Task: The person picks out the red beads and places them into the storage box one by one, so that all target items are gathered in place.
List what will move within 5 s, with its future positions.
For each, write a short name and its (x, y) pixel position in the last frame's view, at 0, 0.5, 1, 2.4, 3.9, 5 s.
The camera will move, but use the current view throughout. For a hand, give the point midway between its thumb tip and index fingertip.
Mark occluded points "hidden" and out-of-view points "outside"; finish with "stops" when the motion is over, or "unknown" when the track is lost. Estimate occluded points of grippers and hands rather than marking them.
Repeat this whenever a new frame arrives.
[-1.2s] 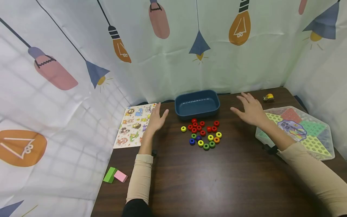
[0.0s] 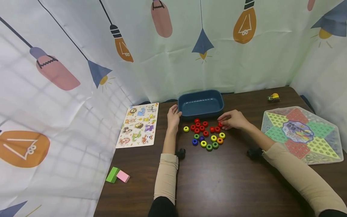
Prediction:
red bead: (221, 125) (218, 113) (201, 101) (185, 105) stops
red bead: (217, 130) (217, 130) (217, 130) (217, 130) (217, 129) (206, 109)
right hand: (216, 122) (214, 109) (196, 97) (183, 99) (213, 126) (201, 106)

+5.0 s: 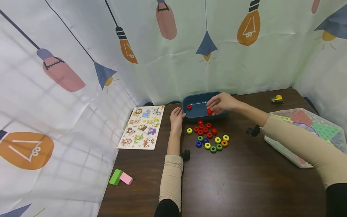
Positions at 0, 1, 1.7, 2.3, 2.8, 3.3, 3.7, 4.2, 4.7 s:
red bead: (209, 111) (193, 107) stops
red bead: (214, 131) (214, 131) (214, 131) (214, 131) (213, 129) (209, 122) (204, 109) (199, 104) (197, 106)
right hand: (205, 108) (189, 104) (196, 111) (208, 132) (207, 130) (204, 121) (198, 106) (193, 101) (193, 103)

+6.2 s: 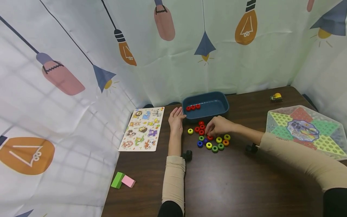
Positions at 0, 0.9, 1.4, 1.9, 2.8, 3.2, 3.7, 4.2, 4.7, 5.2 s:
red bead: (210, 137) (209, 129) (204, 102) (204, 105) stops
red bead: (206, 130) (206, 130) (206, 130) (206, 130) (206, 130) (207, 131) (207, 122) (209, 102) (207, 104) (207, 104)
right hand: (203, 136) (203, 127) (198, 100) (199, 102) (200, 128) (201, 132) (201, 119) (204, 99) (203, 100) (203, 113)

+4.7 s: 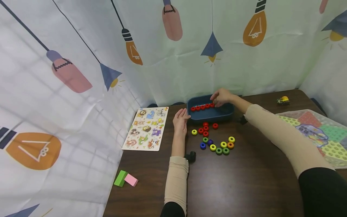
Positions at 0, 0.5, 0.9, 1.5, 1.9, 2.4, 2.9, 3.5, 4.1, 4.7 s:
red bead: (215, 126) (215, 126) (216, 126) (216, 133) (207, 119) (196, 111) (194, 117) stops
right hand: (208, 101) (208, 114) (210, 129) (210, 131) (201, 116) (190, 108) (190, 111) (193, 129) (195, 131) (194, 120)

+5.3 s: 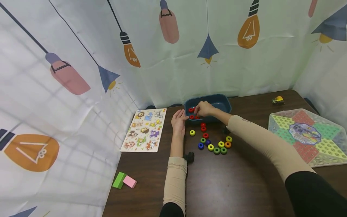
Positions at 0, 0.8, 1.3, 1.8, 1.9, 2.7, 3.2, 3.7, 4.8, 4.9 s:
red bead: (205, 136) (205, 136) (207, 137) (205, 125) (204, 121) (201, 114) stops
red bead: (203, 129) (203, 129) (203, 129) (203, 129) (203, 129) (203, 129) (203, 129) (205, 130) (203, 118) (202, 114)
right hand: (192, 115) (196, 130) (200, 136) (198, 122) (197, 118) (197, 112) (196, 120) (199, 132) (196, 115) (196, 112)

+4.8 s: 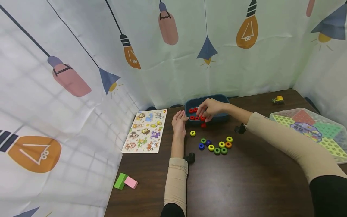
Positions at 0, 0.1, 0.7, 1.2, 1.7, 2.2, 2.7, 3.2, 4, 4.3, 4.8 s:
red bead: (204, 125) (204, 125) (204, 125) (204, 125) hidden hidden hidden hidden (236, 139) (235, 137) (219, 114)
right hand: (196, 116) (196, 112) (200, 113) (197, 113) (196, 131) (197, 132) (206, 130) (216, 124) (227, 138) (226, 135) (213, 113)

